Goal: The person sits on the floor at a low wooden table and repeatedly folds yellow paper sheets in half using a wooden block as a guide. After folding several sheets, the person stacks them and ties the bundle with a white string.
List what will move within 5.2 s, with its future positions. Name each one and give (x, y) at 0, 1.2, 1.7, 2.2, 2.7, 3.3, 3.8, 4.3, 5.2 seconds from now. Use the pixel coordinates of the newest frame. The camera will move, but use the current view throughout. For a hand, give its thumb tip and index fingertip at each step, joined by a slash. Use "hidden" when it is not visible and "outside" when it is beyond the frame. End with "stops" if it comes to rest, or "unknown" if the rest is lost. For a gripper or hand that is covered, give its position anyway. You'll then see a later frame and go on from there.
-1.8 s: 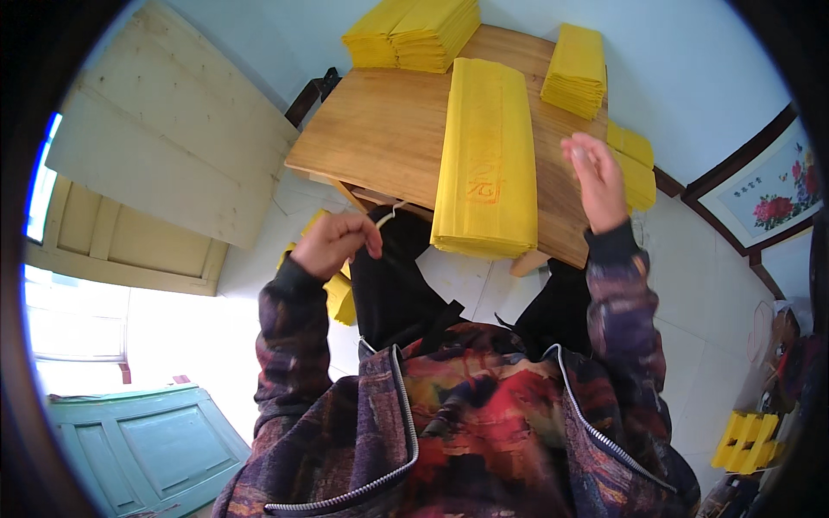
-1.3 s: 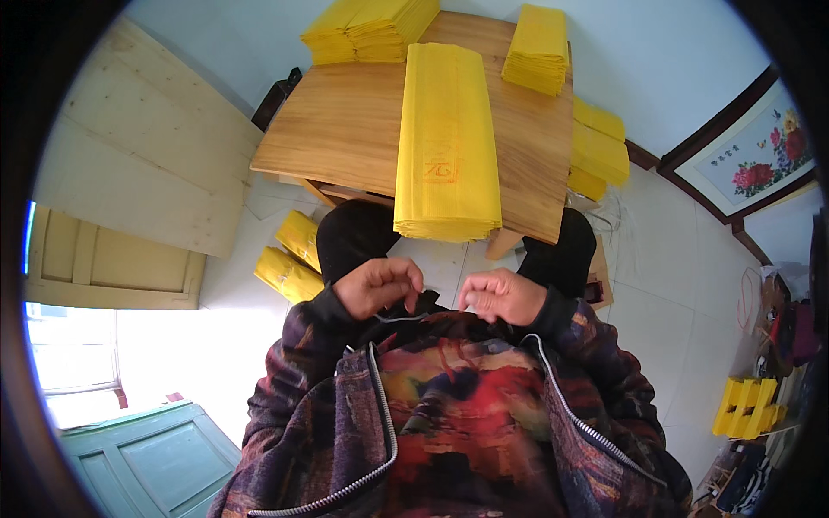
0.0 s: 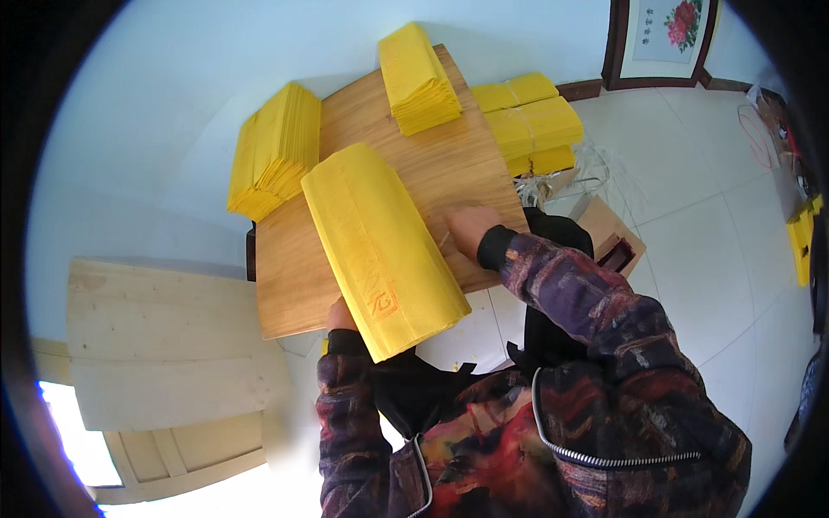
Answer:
white string: (444, 241) (422, 204) (380, 217) (365, 218) (372, 204) (336, 259) (334, 255) (359, 231) (346, 238)
left hand: (360, 291)/(362, 286) (289, 257)/(299, 260) (351, 236)/(343, 241) (337, 231)/(339, 239) (291, 273)/(301, 275) (309, 246)/(319, 255) (312, 235)/(320, 247) (359, 237)/(359, 237) (341, 243)/(343, 234)
right hand: (460, 231)/(455, 227) (439, 168)/(442, 180) (385, 216)/(399, 213) (373, 214)/(375, 211) (385, 204)/(384, 202) (385, 237)/(376, 237) (392, 238)/(380, 237) (383, 236)/(373, 235) (386, 238)/(381, 238)

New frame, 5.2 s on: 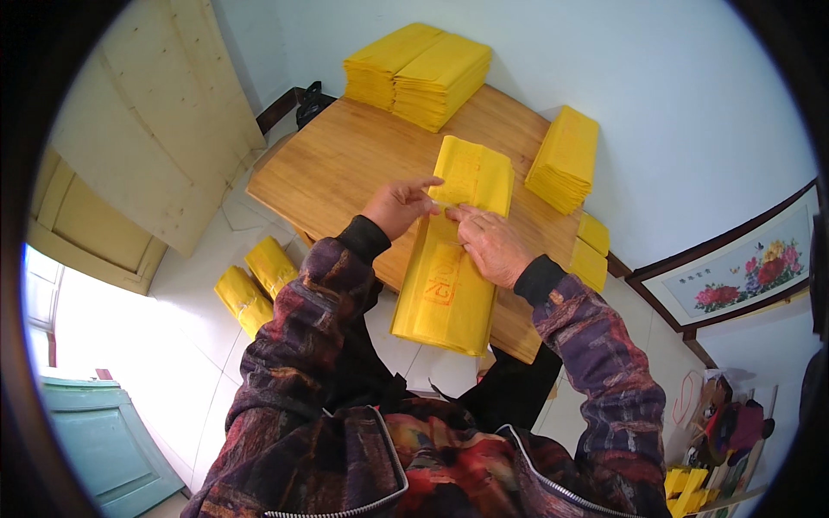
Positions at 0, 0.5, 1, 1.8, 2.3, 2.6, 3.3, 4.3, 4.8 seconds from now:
white string: (440, 207) (427, 191) (445, 198) (484, 207) (483, 211) (481, 215) (480, 225) (474, 226) (475, 236)
left hand: (429, 204)/(438, 200) (412, 189)/(414, 199) (437, 195)/(437, 202) (472, 212)/(470, 220) (472, 219)/(467, 226) (472, 219)/(468, 225) (477, 219)/(477, 218) (470, 221)/(478, 220) (472, 224)/(476, 222)
right hand: (470, 242)/(468, 239) (468, 247)/(455, 238) (464, 250)/(444, 243) (469, 256)/(467, 252) (488, 224)/(494, 227) (483, 223)/(488, 223) (483, 230)/(484, 232) (480, 231)/(488, 234) (485, 235)/(488, 236)

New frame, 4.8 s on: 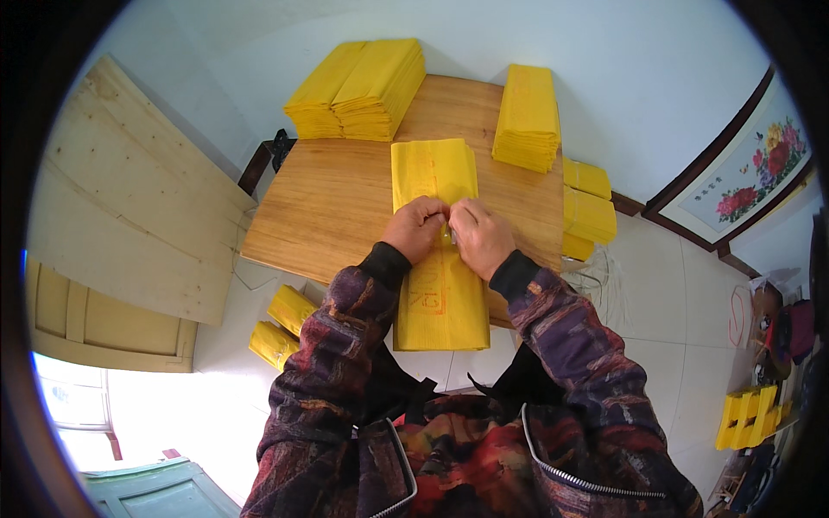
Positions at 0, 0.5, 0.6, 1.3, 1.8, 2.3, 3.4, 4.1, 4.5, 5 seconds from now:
left hand: (443, 218)/(447, 215) (441, 213)/(440, 217) (441, 213)/(439, 217) (425, 215)/(424, 216) (420, 215)/(421, 215) (422, 214)/(420, 215) (421, 215)/(421, 214) (429, 216)/(430, 217) (428, 220)/(430, 220) (436, 222)/(440, 223)
right hand: (456, 226)/(458, 226) (461, 224)/(467, 224) (466, 227)/(473, 228) (475, 238)/(482, 239) (473, 237)/(482, 238) (470, 237)/(473, 234) (460, 238)/(464, 234) (452, 224)/(456, 218) stops

